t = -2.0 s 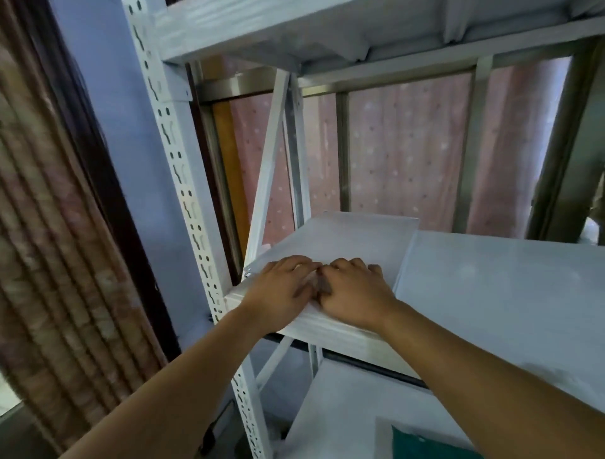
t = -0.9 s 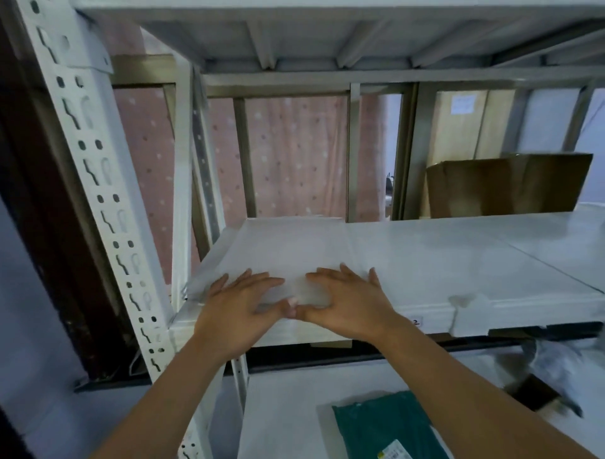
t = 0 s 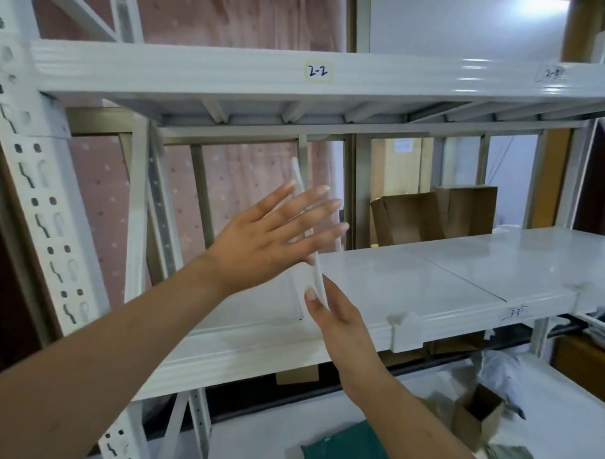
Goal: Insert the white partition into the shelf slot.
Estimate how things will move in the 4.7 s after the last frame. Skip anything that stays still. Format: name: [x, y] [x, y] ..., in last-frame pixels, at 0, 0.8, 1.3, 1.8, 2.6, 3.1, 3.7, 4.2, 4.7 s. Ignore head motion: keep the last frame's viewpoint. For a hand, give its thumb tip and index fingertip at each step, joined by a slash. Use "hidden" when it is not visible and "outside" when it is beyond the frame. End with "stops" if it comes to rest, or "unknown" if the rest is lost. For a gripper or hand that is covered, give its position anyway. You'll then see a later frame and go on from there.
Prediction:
translucent white partition panel: [307, 232] [438, 211] [562, 204] outside outside outside outside outside outside
left hand: [311, 241]/[335, 214] [434, 180]/[431, 196] [598, 171]/[587, 187] outside outside outside outside outside outside
right hand: [307, 286]/[314, 264] [399, 292]/[417, 239] [563, 299]/[545, 239] outside outside outside outside outside outside

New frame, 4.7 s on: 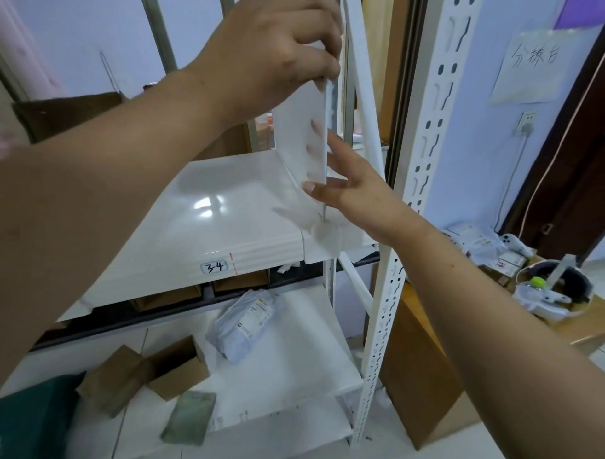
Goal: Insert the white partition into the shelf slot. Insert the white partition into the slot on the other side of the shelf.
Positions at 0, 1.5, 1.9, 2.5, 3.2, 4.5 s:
translucent white partition panel: [304, 118] [241, 136] [185, 140] [170, 127] [196, 134] hidden
white plastic slot clip: [322, 240] [277, 251] [234, 259] [232, 259] hidden hidden
left hand: [333, 52]/[327, 63] [292, 144]/[290, 156] unknown
right hand: [305, 183]/[310, 131] [268, 232]/[288, 233] [220, 242]/[244, 242] [218, 246]/[244, 241] [197, 273]/[206, 273] unknown

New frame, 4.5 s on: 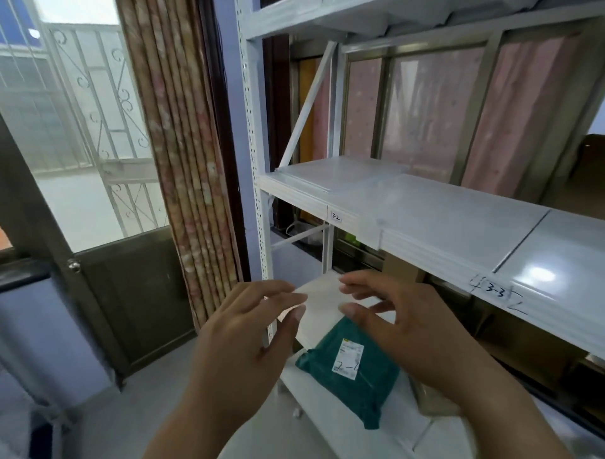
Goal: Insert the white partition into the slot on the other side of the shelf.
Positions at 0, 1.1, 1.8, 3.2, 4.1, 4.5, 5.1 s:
translucent white partition panel: [340, 173] [340, 173] [333, 181] [364, 147] [412, 127] [468, 133] outside
left hand: [292, 307]/[301, 297] [300, 189]/[310, 184] [298, 183]/[305, 185] [315, 138]/[319, 117] [348, 124]/[349, 119] [393, 130]/[398, 124] [543, 167]/[548, 160]
right hand: [343, 305]/[337, 280] [303, 184]/[311, 168] [304, 188]/[320, 188] [311, 179]/[316, 163] [330, 181]/[343, 161] [365, 200]/[367, 168] [476, 280]/[497, 231]

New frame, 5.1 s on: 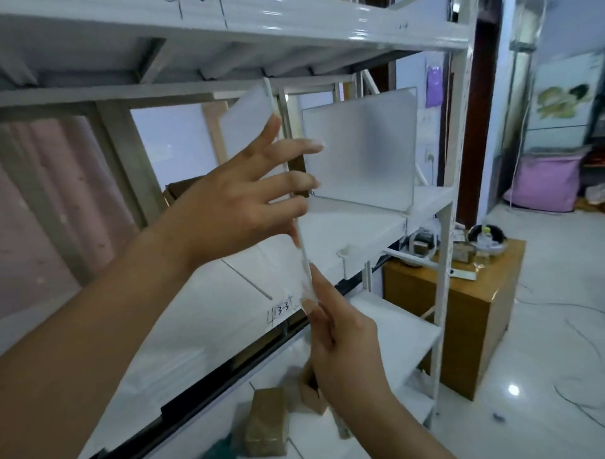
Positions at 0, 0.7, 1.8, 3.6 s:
translucent white partition panel: [268, 194] [312, 165] [343, 157] [344, 174]
left hand: [305, 201]/[290, 197] [336, 165]/[327, 163] [343, 148]/[330, 146] [361, 203]/[352, 213]
right hand: [318, 305]/[304, 261] [340, 243]/[339, 207] [352, 206]/[339, 192] [347, 242]/[361, 239]

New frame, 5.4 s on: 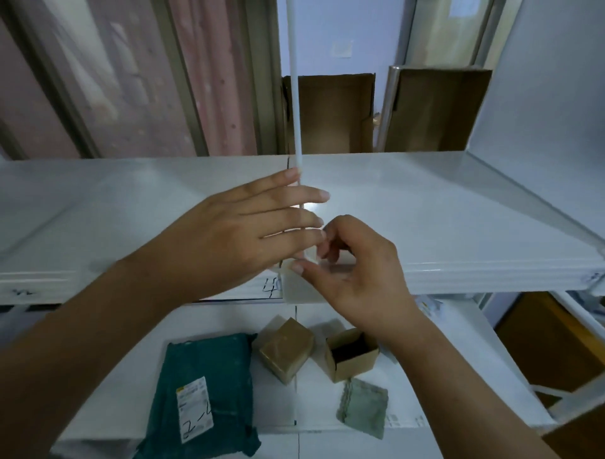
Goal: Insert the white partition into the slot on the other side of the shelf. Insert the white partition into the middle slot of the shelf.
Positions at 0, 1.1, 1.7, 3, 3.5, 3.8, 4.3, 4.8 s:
translucent white partition panel: [38, 203] [38, 203] [38, 203] [60, 232] [64, 222] [59, 175] [134, 114] [161, 111]
left hand: [298, 234]/[312, 218] outside outside outside outside outside outside outside
right hand: [295, 259]/[321, 255] outside outside outside outside outside outside outside/[2, 171]

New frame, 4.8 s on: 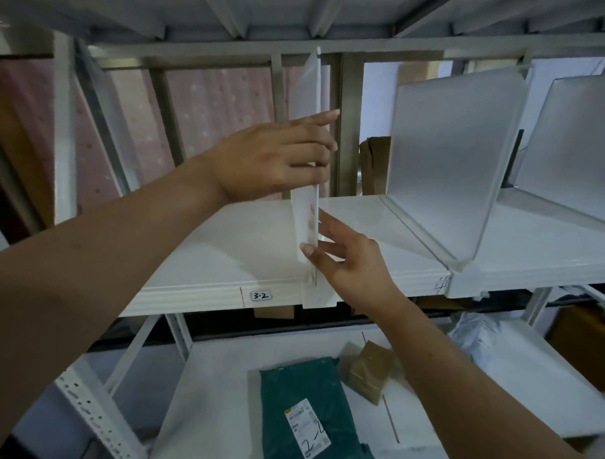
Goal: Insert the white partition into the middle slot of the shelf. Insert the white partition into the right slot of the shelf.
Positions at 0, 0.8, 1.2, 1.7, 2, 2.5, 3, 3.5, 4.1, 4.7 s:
translucent white partition panel: [306, 166] [316, 159] [316, 156] [308, 160] [319, 161] [318, 163] [305, 184] [246, 179] [258, 162] [253, 186]
white plastic slot clip: [319, 291] [319, 291] [319, 291] [319, 291] [319, 291] [318, 292] [296, 295] [241, 298] [254, 294] [250, 298]
left hand: [316, 154]/[324, 158] [330, 153]/[334, 157] [327, 159]/[330, 161] [315, 157]/[318, 164] [329, 175]/[329, 181] [323, 208]/[324, 215] [301, 229]/[301, 235] [227, 232]/[231, 242] [235, 248]/[240, 250] [351, 285]/[370, 268]
right hand: [303, 243]/[311, 205] [311, 236]/[321, 199] [311, 234]/[316, 215] [311, 219]/[326, 247] [316, 234]/[332, 262] [318, 280]/[326, 274] [292, 278]/[310, 280] [213, 277]/[245, 279] [223, 281]/[245, 264] [375, 279]/[400, 227]

